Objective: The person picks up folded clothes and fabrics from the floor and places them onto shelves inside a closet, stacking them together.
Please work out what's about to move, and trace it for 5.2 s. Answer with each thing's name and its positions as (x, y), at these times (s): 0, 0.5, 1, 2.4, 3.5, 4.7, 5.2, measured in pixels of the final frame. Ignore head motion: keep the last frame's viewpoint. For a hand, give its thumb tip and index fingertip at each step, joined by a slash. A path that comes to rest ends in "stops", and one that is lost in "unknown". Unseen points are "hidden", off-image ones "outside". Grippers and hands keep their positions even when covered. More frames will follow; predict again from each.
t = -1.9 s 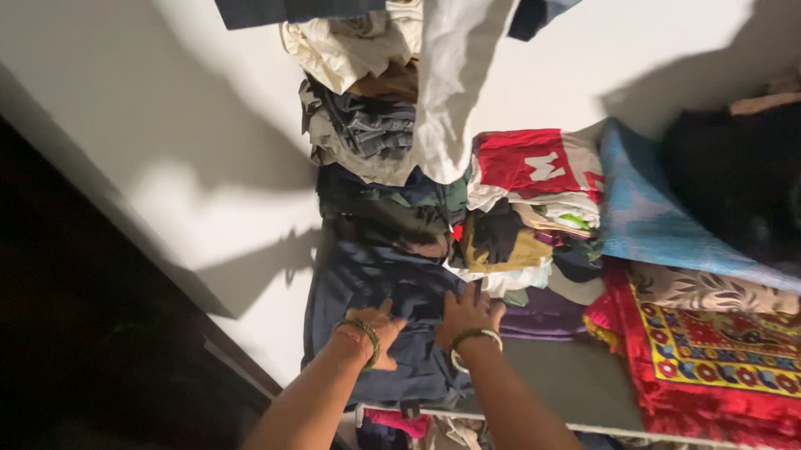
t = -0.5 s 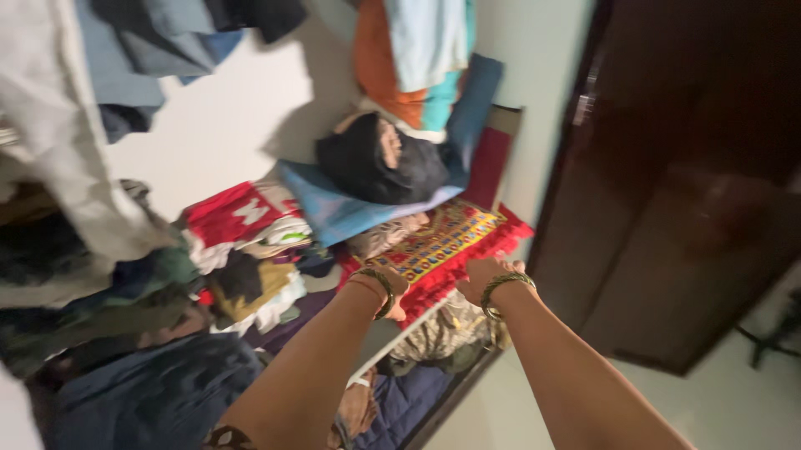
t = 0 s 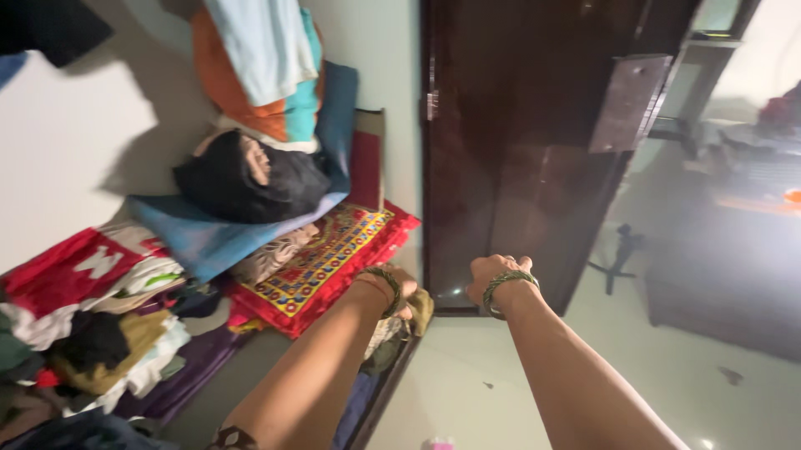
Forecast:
left hand: (406, 319)/(404, 295) (556, 316)/(544, 298) (713, 332)/(703, 311) outside outside outside outside
right hand: (473, 289)/(481, 285) (621, 299)/(627, 293) outside outside unknown

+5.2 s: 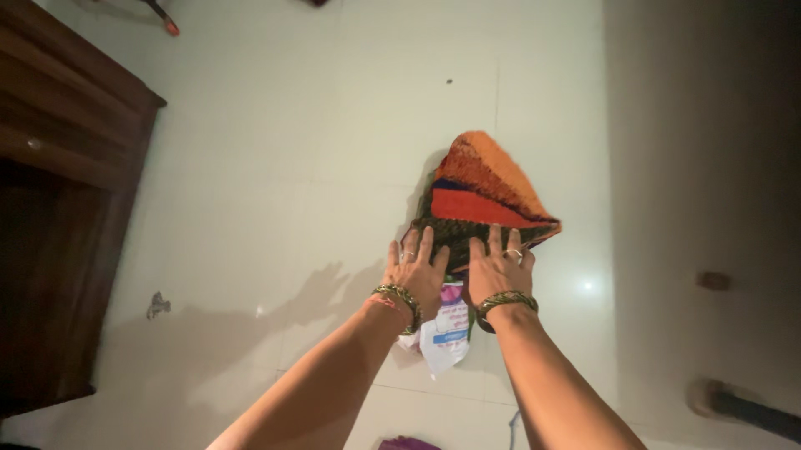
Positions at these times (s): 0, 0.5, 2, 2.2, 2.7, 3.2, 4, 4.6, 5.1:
stack of folded white printed and green cloth bags: (441, 330) (441, 330) (471, 262) (475, 263) (473, 256) (500, 202) (707, 118) hidden hidden
left hand: (430, 292)/(442, 245) (448, 310)/(454, 261) (451, 263)/(432, 258) (451, 270)/(448, 249) (450, 274)/(439, 255) (479, 220)/(460, 212) outside/(725, 143) unknown
right hand: (482, 265)/(478, 238) (490, 296)/(494, 260) (488, 275)/(501, 277) (498, 278)/(504, 270) (501, 281)/(507, 263) (538, 234)/(541, 215) outside unknown

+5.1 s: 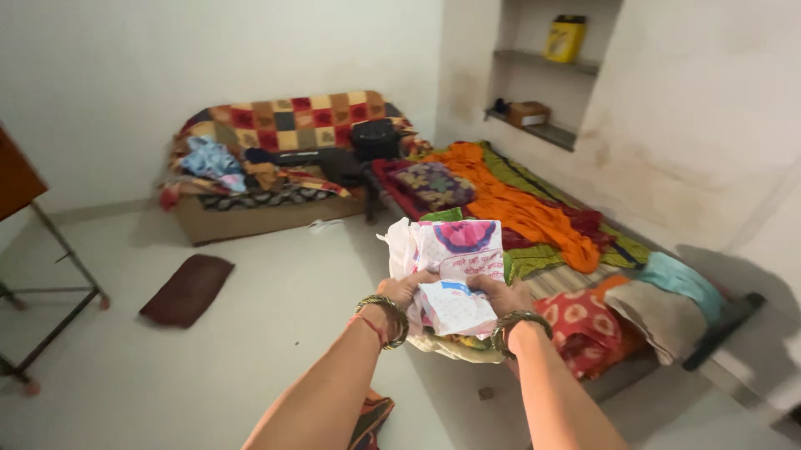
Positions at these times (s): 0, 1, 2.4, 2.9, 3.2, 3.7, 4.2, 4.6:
stack of folded white printed and green cloth bags: (452, 281) (560, 379) hidden hidden hidden hidden hidden hidden
left hand: (435, 279)/(434, 287) (544, 361)/(550, 357) unknown
right hand: (471, 279)/(475, 277) (588, 400)/(597, 392) unknown

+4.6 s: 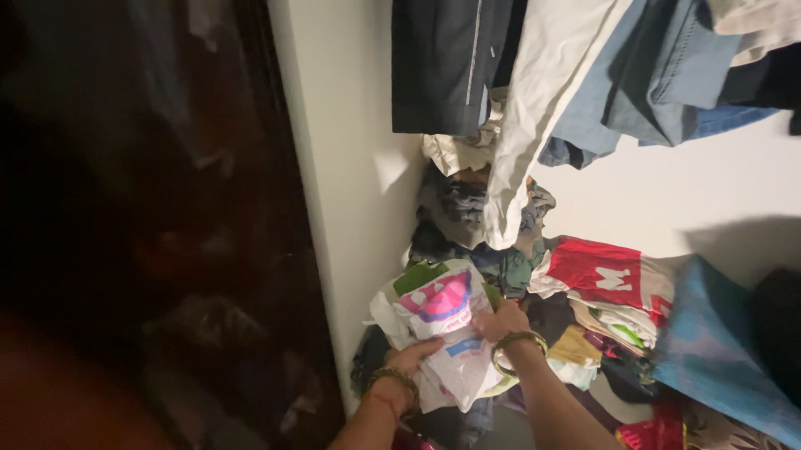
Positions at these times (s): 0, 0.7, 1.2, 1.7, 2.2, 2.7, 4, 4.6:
stack of folded white printed and green cloth bags: (441, 331) (420, 303) (431, 301) (431, 301) (429, 310) (430, 316) (444, 314) (444, 314)
left hand: (440, 341)/(438, 338) (434, 318)/(441, 316) (439, 327)/(433, 331) (431, 311)/(427, 301) (407, 359)/(424, 301) (420, 355)/(424, 311) (414, 360)/(428, 316) (481, 359)/(487, 342)
right hand: (476, 317)/(486, 303) (442, 291)/(444, 272) (443, 330)/(434, 298) (450, 336)/(436, 319) (430, 340)/(427, 307) (433, 359)/(428, 310) (437, 374)/(436, 322) (520, 417)/(526, 365)

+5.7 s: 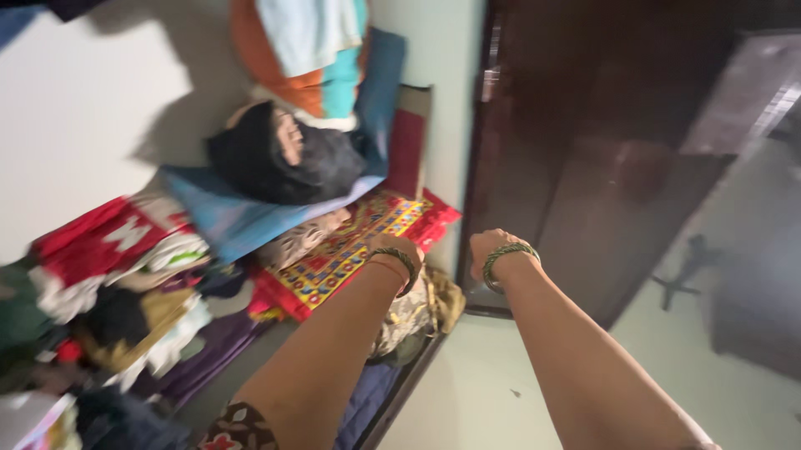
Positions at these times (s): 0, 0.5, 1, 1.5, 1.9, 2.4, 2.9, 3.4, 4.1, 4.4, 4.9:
left hand: (407, 276)/(408, 260) (502, 294)/(502, 285) (639, 340)/(642, 331) outside outside outside outside unknown
right hand: (482, 268)/(480, 258) (602, 315)/(603, 306) (794, 441)/(778, 427) outside outside outside unknown

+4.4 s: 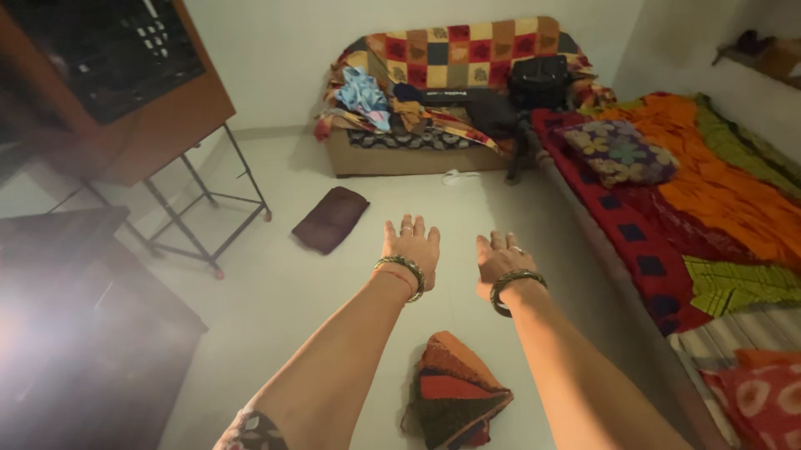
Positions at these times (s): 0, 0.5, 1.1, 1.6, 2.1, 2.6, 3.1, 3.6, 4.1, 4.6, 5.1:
folded multicolored knitted mats: (456, 391) (456, 391) (456, 391) (456, 391) (456, 391) (456, 391) (456, 391) (479, 421) outside outside (508, 425)
left hand: (421, 269)/(429, 228) (433, 250)/(445, 217) (460, 281)/(470, 251) (458, 318)/(465, 298) (449, 366)/(456, 344) (442, 409)/(453, 383) (472, 422)/(465, 398) (462, 433)/(396, 343) (443, 433)/(374, 386) (433, 419)/(365, 396) (439, 377)/(405, 403)
right hand: (493, 278)/(484, 239) (494, 260)/(491, 225) (491, 286)/(498, 261) (489, 331)/(492, 311) (482, 373)/(487, 355) (472, 415)/(485, 397) (498, 436)/(522, 430) outside outside outside outside

